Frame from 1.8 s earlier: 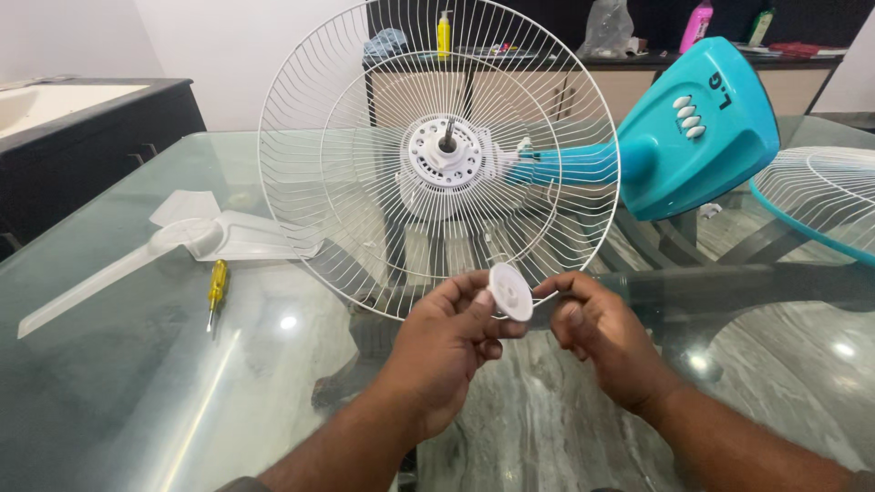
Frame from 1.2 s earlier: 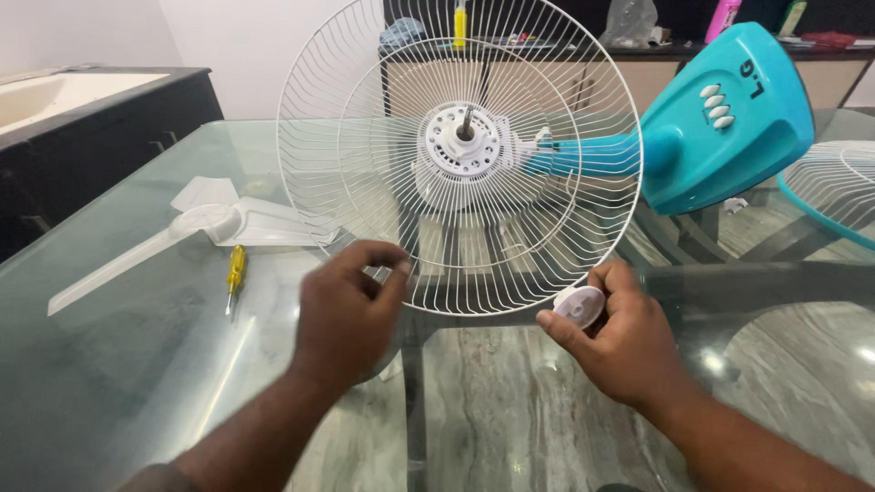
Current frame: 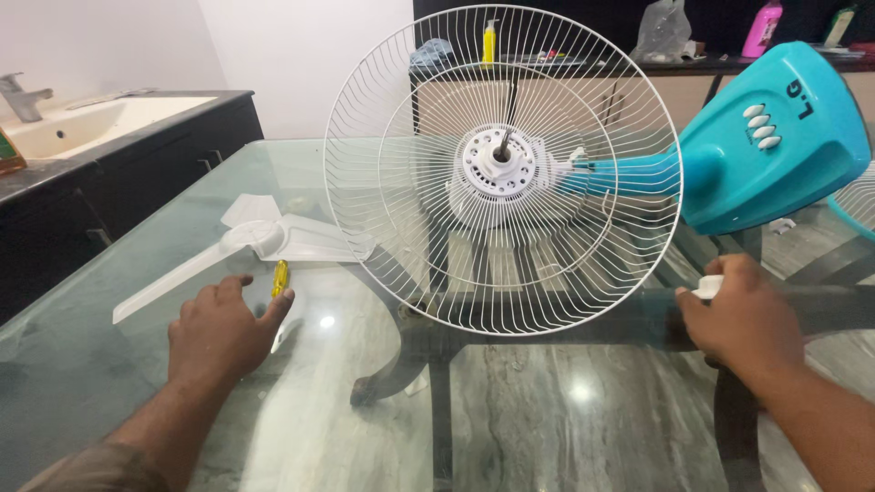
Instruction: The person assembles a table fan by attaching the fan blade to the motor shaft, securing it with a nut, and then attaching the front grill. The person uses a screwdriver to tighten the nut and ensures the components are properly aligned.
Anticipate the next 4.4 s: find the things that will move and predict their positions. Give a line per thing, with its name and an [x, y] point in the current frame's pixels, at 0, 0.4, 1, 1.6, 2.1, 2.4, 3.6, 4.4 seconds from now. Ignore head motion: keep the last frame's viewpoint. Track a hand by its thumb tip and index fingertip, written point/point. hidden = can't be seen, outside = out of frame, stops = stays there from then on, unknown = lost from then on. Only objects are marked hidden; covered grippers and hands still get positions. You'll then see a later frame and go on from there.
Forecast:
white plastic blade cap nut: [708, 287] [697, 299] [703, 313] stops
translucent white three-wing fan blade: [254, 236] [254, 236] [254, 236] [254, 236] [252, 245] [247, 241] [152, 193] [459, 166]
left hand: [288, 299]/[240, 285] [284, 300]/[239, 289] [279, 299]/[245, 288] [264, 307]/[230, 293] [150, 278]/[182, 292] [152, 284]/[192, 289] [110, 289]/[125, 270] [344, 258]/[362, 256]
right hand: [677, 294]/[715, 269] [674, 305]/[686, 290] [593, 294]/[605, 278] [399, 358]/[402, 318] [406, 346]/[415, 302] [408, 340]/[415, 303] [417, 322]/[436, 312] [603, 248]/[587, 242]

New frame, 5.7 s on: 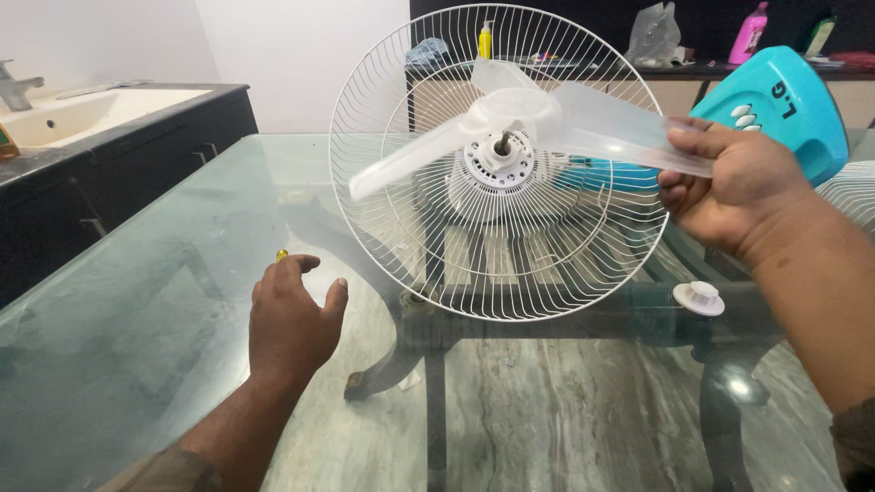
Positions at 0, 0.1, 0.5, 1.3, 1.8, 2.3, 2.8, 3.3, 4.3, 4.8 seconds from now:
translucent white three-wing fan blade: [513, 112] [510, 125] [510, 113] [510, 119] [510, 123] [508, 128] stops
left hand: [340, 288]/[311, 267] [340, 287]/[311, 266] [340, 291]/[312, 270] [344, 289]/[321, 275] [354, 295]/[336, 227] [367, 307]/[364, 241] stops
right hand: [682, 130]/[667, 125] [672, 142]/[665, 132] [668, 140]/[667, 126] [622, 183]/[626, 180] [602, 192]/[635, 147] [601, 214]/[580, 173] [612, 211]/[574, 180] [608, 221]/[570, 165] [583, 208]/[527, 155] [527, 290]/[480, 248]

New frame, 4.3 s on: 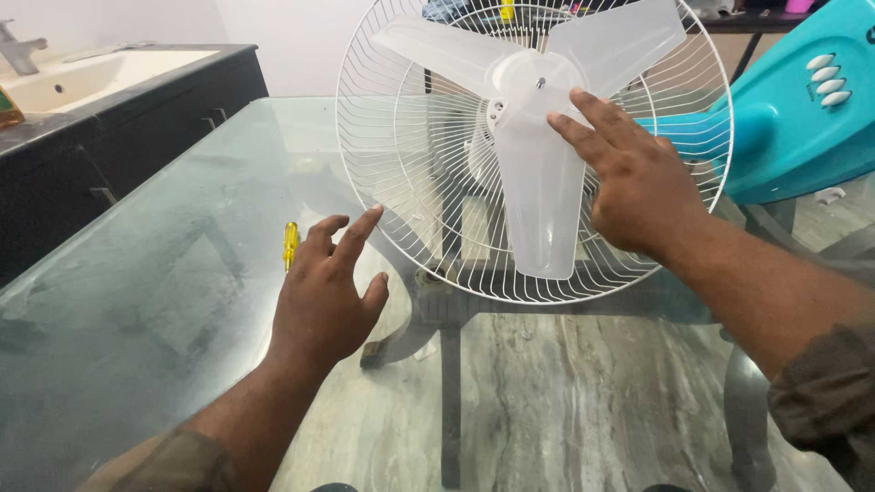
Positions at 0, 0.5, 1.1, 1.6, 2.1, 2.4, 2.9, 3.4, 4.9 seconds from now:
white plastic blade cap nut: [742, 274] [742, 274] [742, 274] [742, 274] [750, 262] [740, 270] [746, 248] [697, 260] [694, 283]
left hand: [381, 283]/[375, 212] [380, 281]/[376, 210] [374, 281]/[366, 210] [372, 278]/[369, 208] [369, 276]/[338, 198] [373, 274]/[327, 200] [369, 279]/[333, 197] [379, 283]/[381, 208] [380, 267]/[363, 230]
right hand: [615, 178]/[555, 118] [551, 267]/[501, 221] [697, 254]/[742, 226] [699, 266]/[718, 260] [695, 255]/[766, 239] [693, 276]/[736, 256] [716, 242]/[767, 234] [668, 275]/[699, 268] [660, 284]/[685, 280]

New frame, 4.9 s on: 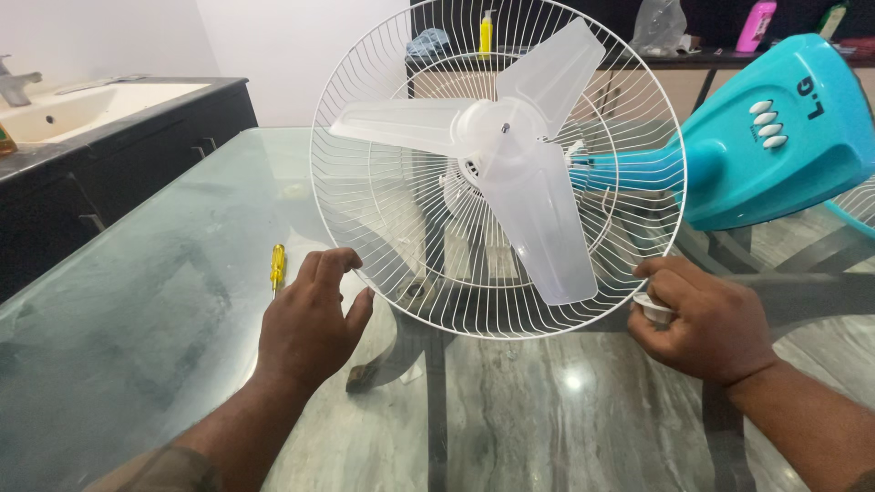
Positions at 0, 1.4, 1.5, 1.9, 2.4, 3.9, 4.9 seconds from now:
white plastic blade cap nut: [655, 307] [736, 214] [723, 207] [683, 204] [652, 207] [591, 142] [569, 125]
left hand: [366, 295]/[350, 259] [359, 294]/[312, 235] [358, 294]/[312, 236] [360, 293]/[314, 238] [359, 292]/[313, 237] [358, 296]/[322, 229] [344, 259]/[318, 212]
right hand: [633, 308]/[656, 304] [762, 197]/[728, 185] [759, 194]/[735, 177] [737, 167]/[650, 211] [695, 184]/[622, 202] [629, 125]/[574, 138] [602, 105]/[574, 126]

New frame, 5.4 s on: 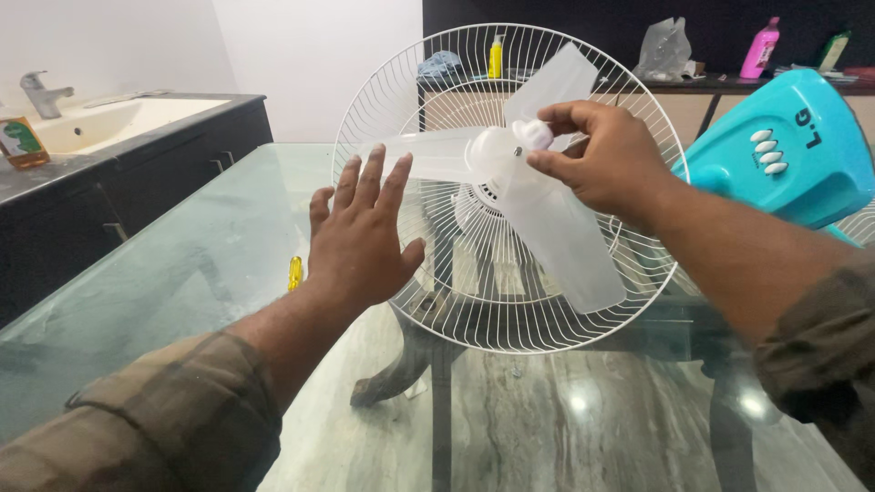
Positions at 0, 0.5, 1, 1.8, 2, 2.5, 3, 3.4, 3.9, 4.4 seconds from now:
white plastic blade cap nut: [533, 135] [515, 147] stops
left hand: [417, 246]/[401, 158] [405, 250]/[378, 182] [396, 272]/[362, 223] [395, 269]/[352, 225] stops
right hand: [533, 161]/[544, 121] [516, 179]/[524, 130] [520, 170]/[526, 135] [520, 163]/[540, 135] [527, 166]/[533, 132] [516, 163]/[527, 136] [534, 161]/[519, 136] [517, 165]/[536, 129] [517, 161]/[530, 136] [534, 167]/[515, 143]

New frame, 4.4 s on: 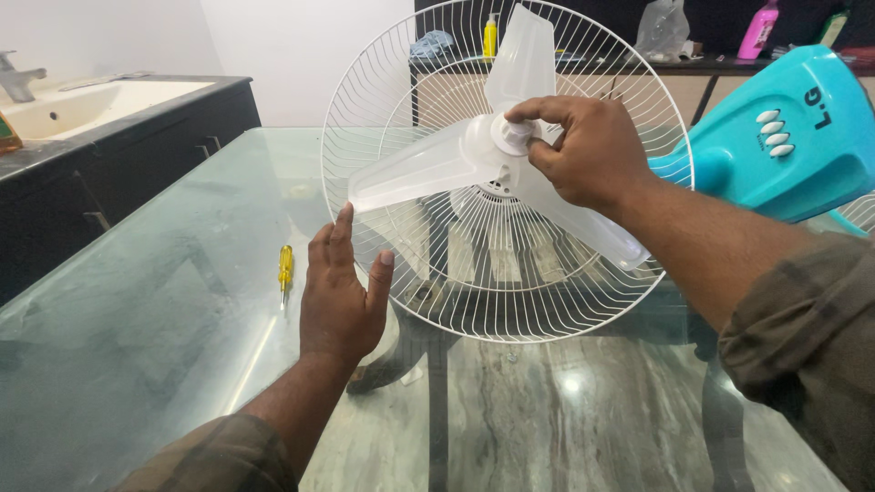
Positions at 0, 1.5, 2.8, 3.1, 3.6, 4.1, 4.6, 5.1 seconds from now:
left hand: [389, 255]/[344, 208] [388, 254]/[343, 206] [389, 254]/[341, 206] [390, 253]/[343, 205] [386, 253]/[340, 204] [380, 255]/[333, 206] [447, 227]/[411, 168] [514, 188]/[497, 113]
right hand: [533, 146]/[514, 121] [516, 134]/[546, 101] [521, 133]/[535, 77] [526, 140]/[538, 60] [565, 138]/[570, 71] [669, 192]/[713, 180] [667, 242]/[651, 269] [662, 248]/[644, 275]

